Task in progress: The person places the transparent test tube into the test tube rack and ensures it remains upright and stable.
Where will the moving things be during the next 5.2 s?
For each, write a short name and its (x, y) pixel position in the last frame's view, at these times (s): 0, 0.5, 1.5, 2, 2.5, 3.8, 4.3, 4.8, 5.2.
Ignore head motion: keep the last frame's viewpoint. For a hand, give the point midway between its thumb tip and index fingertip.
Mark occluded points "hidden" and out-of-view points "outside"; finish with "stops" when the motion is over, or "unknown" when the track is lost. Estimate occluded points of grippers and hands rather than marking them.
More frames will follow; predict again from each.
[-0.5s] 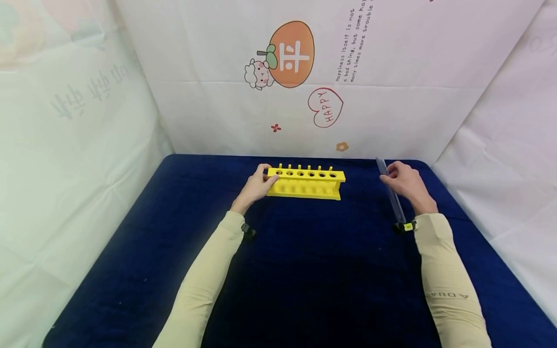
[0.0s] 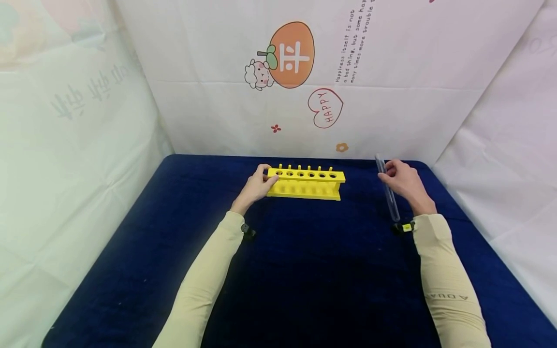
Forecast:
transparent test tube: (387, 188) (386, 184) (383, 176) (381, 170) (378, 165) (371, 159) (364, 153) (359, 151) (350, 149)
right hand: (387, 171) (387, 169) (390, 161) (390, 157) (388, 153) (380, 149) (373, 143) (367, 140) (357, 138)

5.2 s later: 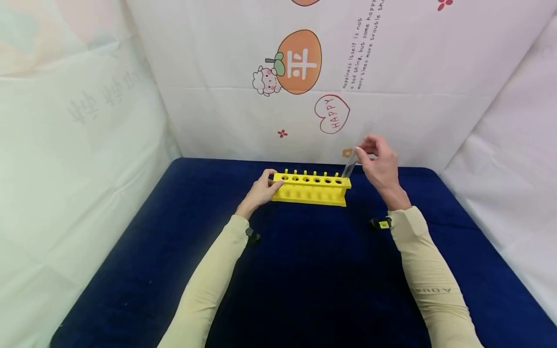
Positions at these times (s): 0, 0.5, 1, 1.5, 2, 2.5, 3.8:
transparent test tube: (356, 155) (349, 156) (348, 156) (344, 161) (342, 166) (340, 171) (339, 173)
right hand: (364, 144) (357, 146) (354, 149) (351, 152) (348, 156) (346, 159) (348, 164)

